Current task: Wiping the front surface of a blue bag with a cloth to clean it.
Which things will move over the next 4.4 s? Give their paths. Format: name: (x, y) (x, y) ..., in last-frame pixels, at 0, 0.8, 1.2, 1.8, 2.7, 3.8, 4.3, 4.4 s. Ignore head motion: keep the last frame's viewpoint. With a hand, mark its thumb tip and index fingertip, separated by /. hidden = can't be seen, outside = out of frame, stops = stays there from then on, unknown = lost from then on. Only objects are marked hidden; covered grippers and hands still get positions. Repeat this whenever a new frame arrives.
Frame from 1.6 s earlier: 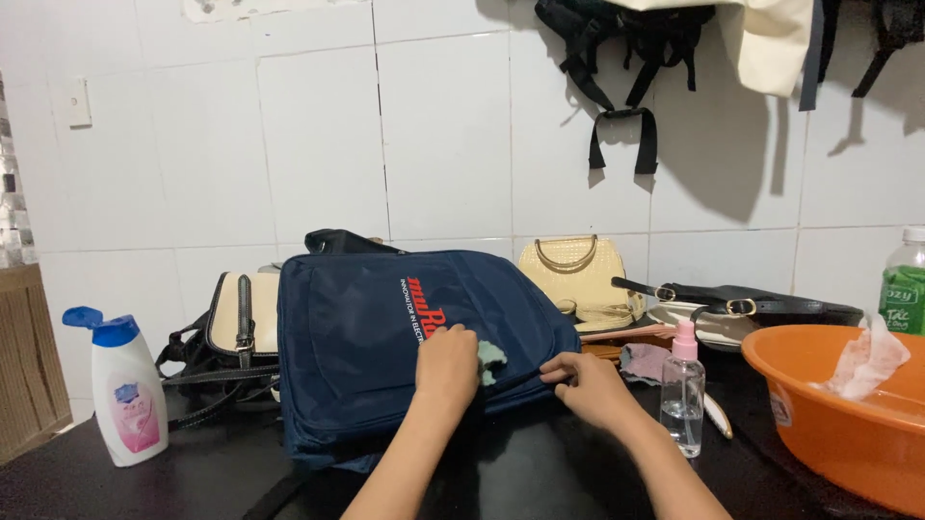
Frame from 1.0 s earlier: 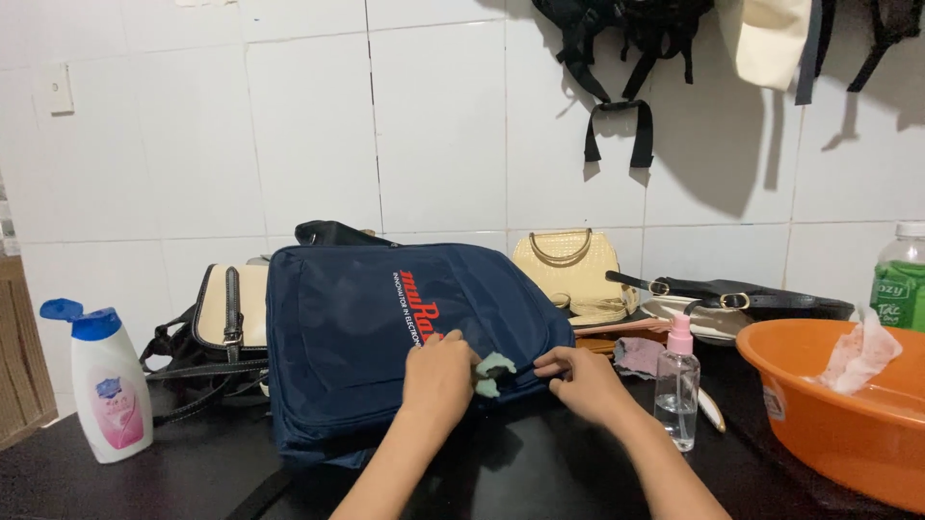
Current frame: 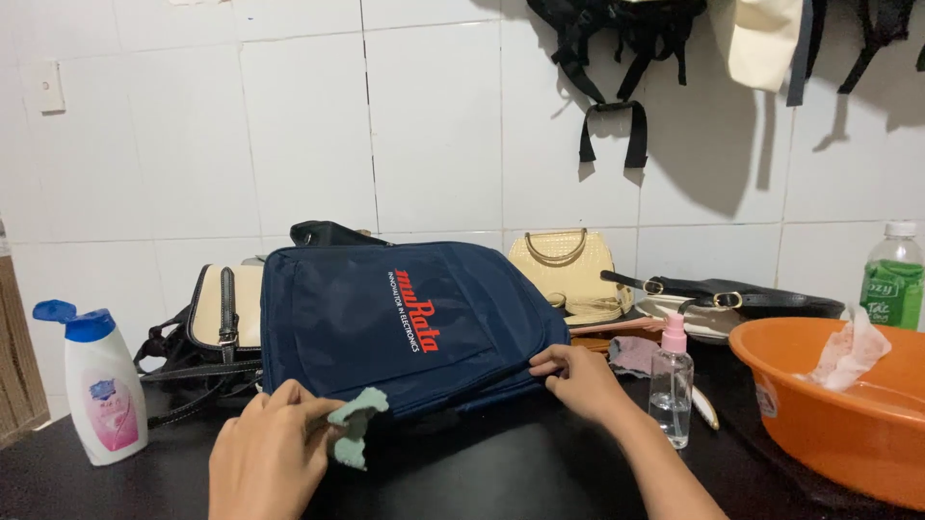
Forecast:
small green cloth: (354, 423) (436, 343) (474, 338) (476, 378) (505, 344) (342, 314) (329, 321) (330, 326)
left hand: (338, 427)/(346, 413) (412, 351)/(413, 343) (454, 355)/(455, 349) (461, 380)/(461, 384) (487, 357)/(489, 343) (323, 327)/(328, 311) (300, 336)/(306, 325) (303, 339)/(308, 326)

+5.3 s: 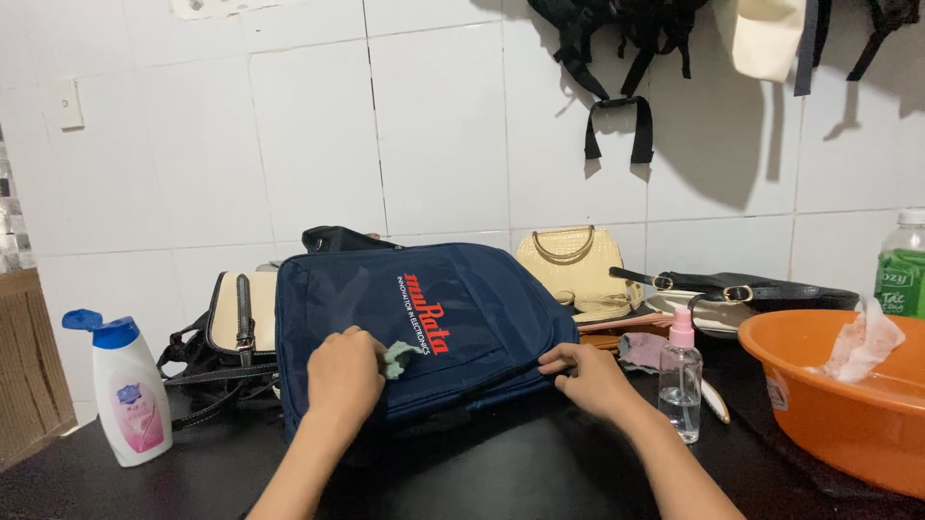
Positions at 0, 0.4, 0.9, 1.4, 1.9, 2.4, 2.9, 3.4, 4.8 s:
small green cloth: (396, 358) (458, 356) (499, 364) (455, 402) (381, 423) (365, 345) (465, 343) (489, 354) (359, 372)
left hand: (363, 374)/(376, 358) (428, 361)/(433, 355) (474, 386)/(479, 365) (446, 401)/(444, 389) (367, 421)/(372, 407) (333, 347)/(347, 344) (437, 350)/(444, 344) (459, 359)/(466, 354) (332, 379)/(346, 368)

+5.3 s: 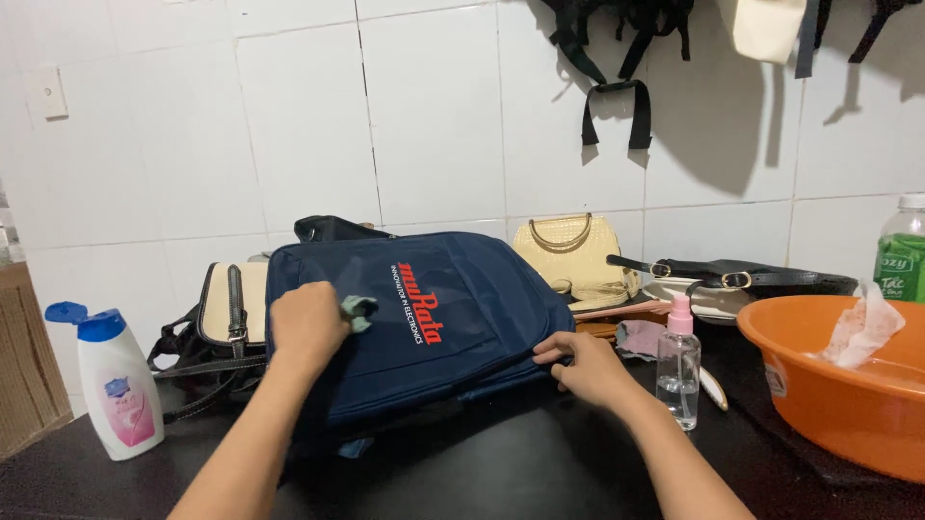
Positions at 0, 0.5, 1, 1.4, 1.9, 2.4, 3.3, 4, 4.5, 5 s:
small green cloth: (357, 311) (427, 320) (479, 328) (487, 340) (489, 359) (419, 373) (357, 326) (464, 340) (481, 382) (396, 347)
left hand: (334, 321)/(329, 308) (401, 327)/(398, 316) (459, 336)/(452, 329) (463, 348)/(463, 338) (453, 364)/(465, 359) (391, 375)/(405, 365) (328, 337)/(342, 323) (434, 344)/(438, 334) (462, 389)/(467, 370) (373, 361)/(379, 344)

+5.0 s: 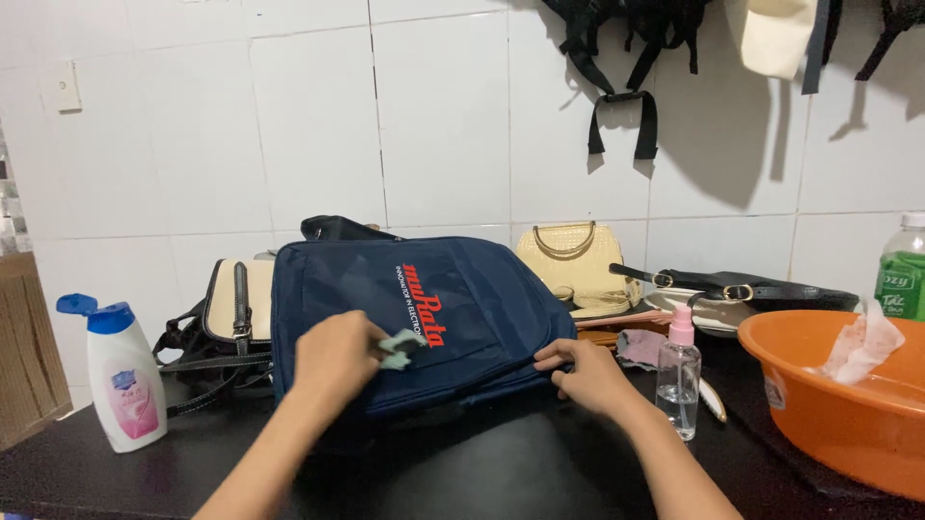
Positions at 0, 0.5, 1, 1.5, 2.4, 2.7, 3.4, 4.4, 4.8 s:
small green cloth: (397, 348) (374, 332) (389, 354) (354, 378) (494, 348) (506, 342) (527, 356) (439, 394) (362, 414)
left hand: (375, 361)/(381, 344) (341, 343)/(349, 330) (359, 346)/(365, 345) (381, 371)/(390, 368) (472, 352)/(477, 349) (486, 355)/(483, 341) (498, 361)/(501, 359) (414, 404)/(429, 391) (337, 435)/(354, 408)

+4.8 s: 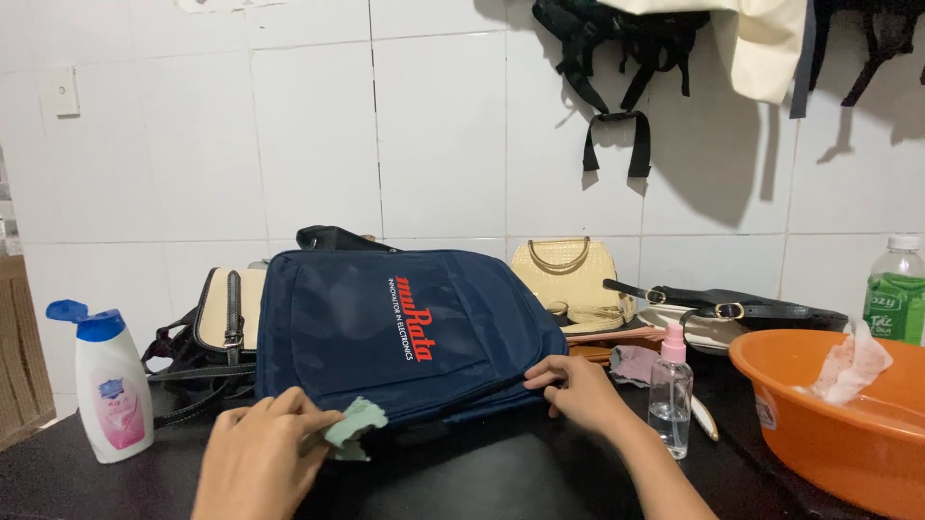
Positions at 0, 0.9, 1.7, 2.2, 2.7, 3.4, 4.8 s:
small green cloth: (354, 426) (352, 429) (504, 388) (516, 381) (400, 413) (305, 432) (489, 388)
left hand: (329, 447)/(346, 420) (325, 451)/(342, 423) (480, 385)/(485, 389) (491, 383)/(496, 382) (380, 431)/(381, 416) (271, 452)/(294, 418) (473, 410)/(466, 389)

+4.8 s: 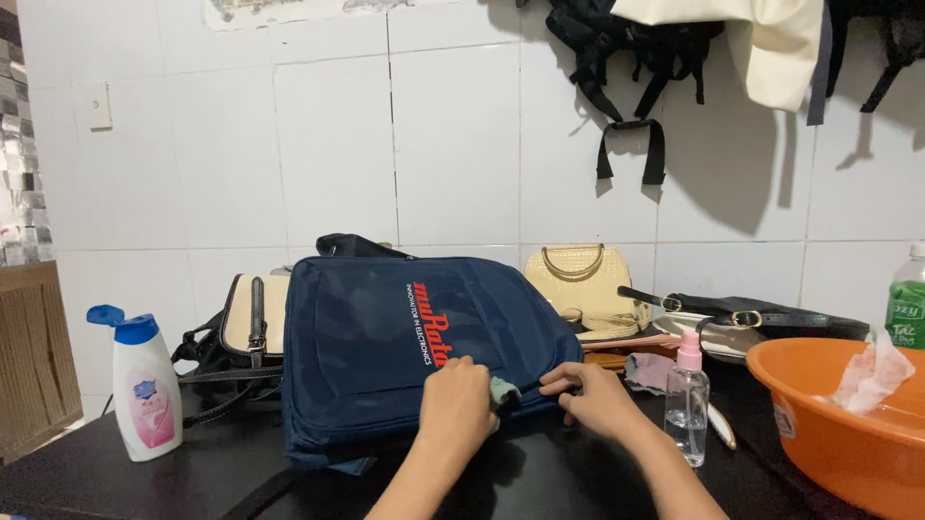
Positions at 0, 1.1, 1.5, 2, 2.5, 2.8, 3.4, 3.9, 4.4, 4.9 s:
small green cloth: (502, 394) (421, 421) (357, 437) (320, 433) (301, 369) (307, 328) (308, 362) (330, 402) (376, 425) (488, 402)
left hand: (486, 416)/(479, 395) (403, 433)/(409, 413) (335, 453)/(348, 423) (291, 440)/(318, 418) (286, 378)/(298, 363) (278, 336)/(298, 323) (299, 373)/(286, 383) (297, 417)/(308, 434) (348, 435)/(369, 427) (456, 417)/(461, 417)

